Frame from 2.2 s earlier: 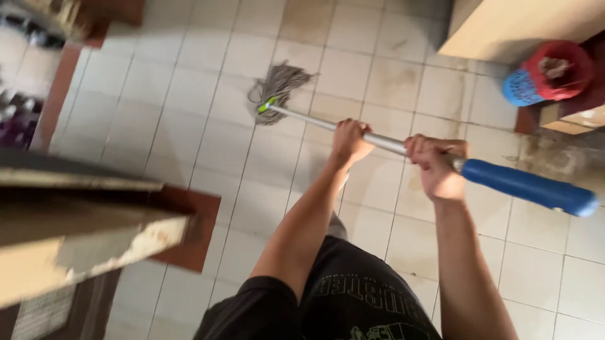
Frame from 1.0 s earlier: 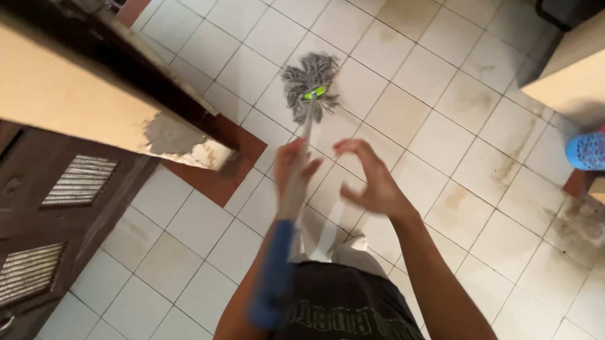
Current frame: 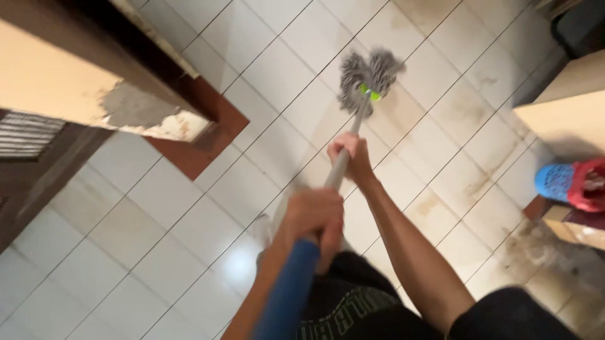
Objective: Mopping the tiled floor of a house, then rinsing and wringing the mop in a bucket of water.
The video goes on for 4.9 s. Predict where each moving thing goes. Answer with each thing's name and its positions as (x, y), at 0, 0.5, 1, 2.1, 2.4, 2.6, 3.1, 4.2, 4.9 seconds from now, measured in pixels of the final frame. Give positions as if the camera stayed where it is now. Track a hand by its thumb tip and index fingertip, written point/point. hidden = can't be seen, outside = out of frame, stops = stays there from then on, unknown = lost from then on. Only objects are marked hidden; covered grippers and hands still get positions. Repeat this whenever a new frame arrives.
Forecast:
string mop with blue grip: (342, 161) (365, 157) (338, 221) (406, 181) (404, 162) (418, 168) (420, 249) (499, 201) (499, 288)
left hand: (344, 227)/(321, 236) (390, 227)/(381, 247) (355, 297)/(359, 311) (488, 264)/(473, 280) (469, 213)/(462, 237) (521, 235)/(510, 253) outside (602, 281)/(597, 290) outside
right hand: (332, 150)/(341, 160) (342, 148)/(351, 157) (316, 187)/(329, 188) (358, 170)/(370, 170) (359, 151)/(371, 151) (365, 161)/(379, 160) (360, 221)/(371, 219) (435, 180)/(443, 175) (423, 263)/(427, 255)

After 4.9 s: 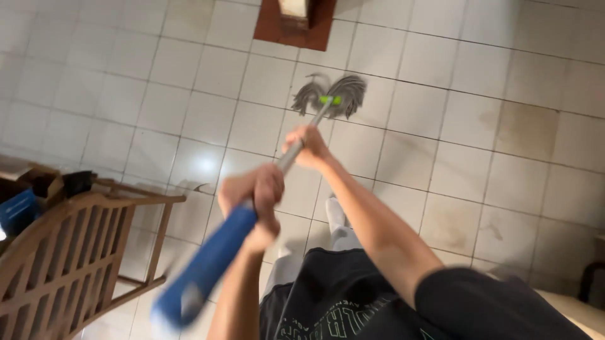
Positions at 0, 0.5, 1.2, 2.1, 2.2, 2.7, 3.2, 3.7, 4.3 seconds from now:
string mop with blue grip: (294, 151) (254, 228) (286, 261) (390, 218) (396, 220) (411, 249) (349, 219) (325, 171) (319, 134)
left hand: (265, 170)/(266, 196) (211, 307)/(209, 321) outside (391, 196)/(383, 200) (395, 197)/(390, 200) (408, 232)/(403, 229) (368, 195)/(355, 200) (343, 172)/(340, 172) (335, 136)/(330, 136)
right hand: (283, 147)/(292, 149) (262, 198)/(273, 200) (291, 221)/(293, 219) (403, 272)/(417, 283) (411, 272)/(425, 283) (439, 317)/(454, 336) outside (317, 246)/(326, 260) (295, 186)/(306, 198)

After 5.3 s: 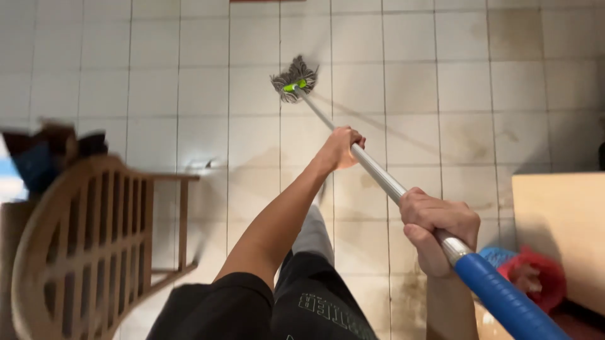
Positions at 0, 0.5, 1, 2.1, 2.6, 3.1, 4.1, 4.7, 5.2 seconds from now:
string mop with blue grip: (358, 153) (334, 200) (303, 89) (344, 84) (343, 99) (366, 143) outside outside (400, 5)
left hand: (359, 152)/(357, 150) (341, 184)/(337, 185) (315, 102)/(310, 103) (351, 106)/(349, 103) (351, 119)/(351, 117) (368, 150)/(367, 150) outside outside outside
right hand: (410, 227)/(431, 239) (363, 308)/(385, 324) (313, 131)/(329, 135) (351, 119)/(357, 137) (334, 133)/(343, 150) (372, 197)/(381, 220) (347, 16)/(352, 7) outside (369, 45)/(376, 50)

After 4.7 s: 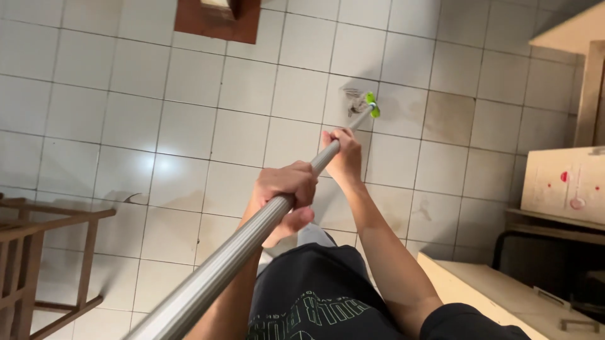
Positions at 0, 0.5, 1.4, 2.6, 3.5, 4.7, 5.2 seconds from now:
string mop with blue grip: (328, 154) (252, 182) (252, 179) (78, 272) outside outside outside
left hand: (317, 217)/(291, 209) (182, 224)/(198, 249) (190, 218)/(200, 232) outside outside outside outside
right hand: (324, 133)/(330, 140) (252, 174)/(260, 177) (267, 173)/(266, 172) (125, 237)/(125, 234) (280, 318)/(285, 319) outside/(161, 335) outside

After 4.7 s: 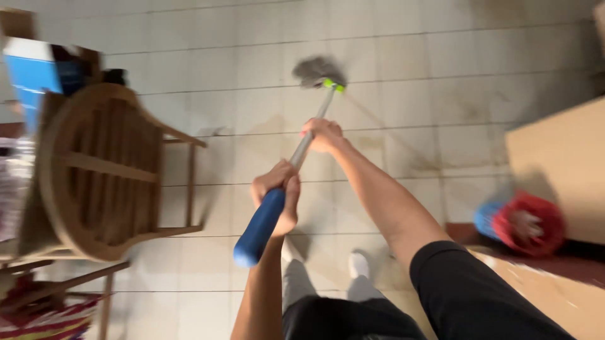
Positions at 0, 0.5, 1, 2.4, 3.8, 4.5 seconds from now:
string mop with blue grip: (305, 144) (489, 210) (345, 241) (242, 44) (235, 147) (175, 206)
left hand: (296, 177)/(294, 185) (514, 258)/(498, 264) (323, 336)/outside (217, 51)/(219, 61) (148, 176)/(139, 180) (27, 260)/(35, 264)
right hand: (305, 141)/(307, 142) (457, 192)/(459, 195) (341, 216)/(343, 217) (254, 48)/(252, 50) (259, 139)/(267, 152) (221, 191)/(223, 194)

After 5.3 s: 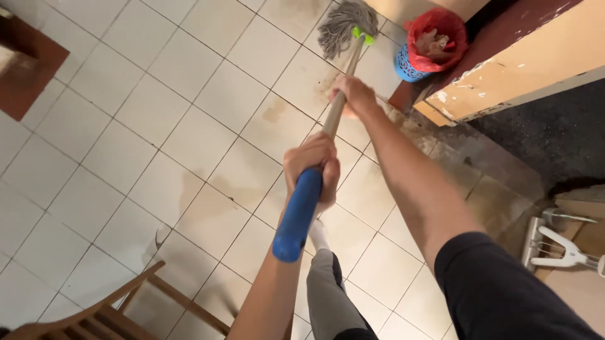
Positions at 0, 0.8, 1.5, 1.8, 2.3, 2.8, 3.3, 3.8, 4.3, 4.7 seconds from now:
string mop with blue grip: (337, 107) outside (368, 240) (405, 130) (392, 206) outside outside (436, 249) (429, 270) (393, 324)
left hand: (332, 159)/(324, 169) outside outside (436, 201)/(427, 211) (445, 330)/outside outside outside outside outside outside
right hand: (336, 81)/(333, 86) outside (348, 200)/(349, 197) (378, 114)/(385, 113) (367, 178)/(368, 178) outside outside (393, 199)/(400, 202) (382, 214)/(381, 214) (350, 249)/(350, 251)

